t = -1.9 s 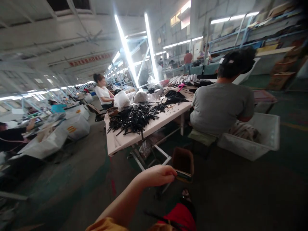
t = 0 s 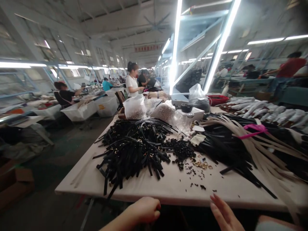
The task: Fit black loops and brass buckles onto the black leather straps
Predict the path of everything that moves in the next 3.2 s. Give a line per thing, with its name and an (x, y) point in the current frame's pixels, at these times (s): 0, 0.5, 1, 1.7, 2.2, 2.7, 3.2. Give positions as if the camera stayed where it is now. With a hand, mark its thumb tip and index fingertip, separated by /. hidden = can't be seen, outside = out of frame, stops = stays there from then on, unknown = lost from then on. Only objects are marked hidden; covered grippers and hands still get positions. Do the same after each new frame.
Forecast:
left hand: (158, 216)/(161, 214) (170, 171)/(170, 170) (176, 141)/(177, 140) (171, 139)/(170, 141) (179, 134)/(176, 133) (183, 134)/(183, 134) (183, 135)/(184, 136)
right hand: (209, 198)/(209, 190) (188, 158)/(192, 156) (184, 149)/(187, 148) (178, 143)/(185, 138) (177, 142)/(184, 137) (183, 139)/(185, 138) (185, 136)/(186, 138)

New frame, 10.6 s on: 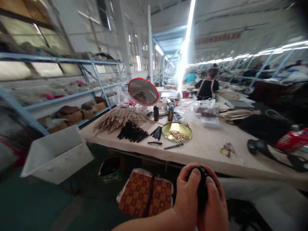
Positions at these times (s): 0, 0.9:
handful of small black loops: (202, 183) (206, 133)
left hand: (197, 172)/(198, 168) (206, 129)/(206, 130)
right hand: (209, 178)/(206, 170) (209, 131)/(209, 132)

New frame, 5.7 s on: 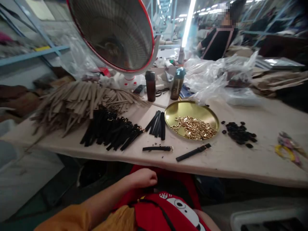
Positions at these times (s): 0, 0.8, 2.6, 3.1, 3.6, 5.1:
black leather strap with brass buckle: (158, 149) (163, 153) hidden hidden hidden hidden
black leather strap with brass buckle: (193, 153) (193, 153) (193, 153) (193, 153) (201, 147) (174, 159)
left hand: (155, 184)/(155, 185) (161, 154)/(158, 152) unknown
right hand: (188, 216)/(185, 217) (172, 165)/(169, 160) unknown

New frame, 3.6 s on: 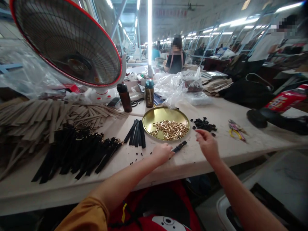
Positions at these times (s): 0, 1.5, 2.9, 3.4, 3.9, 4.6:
handful of small black loops: (204, 125) (204, 125) (202, 125) (199, 128) (198, 135) (198, 135)
black leather strap with brass buckle: (178, 148) (154, 166) (158, 152) (161, 154) (163, 155) (159, 163)
left hand: (175, 154)/(171, 153) (153, 167)/(156, 169) (158, 153)/(157, 162) unknown
right hand: (198, 135)/(197, 132) (155, 166)/(155, 166) (208, 120)/(210, 119) (199, 120)/(196, 119) (206, 123)/(204, 120) (211, 141)/(212, 141)

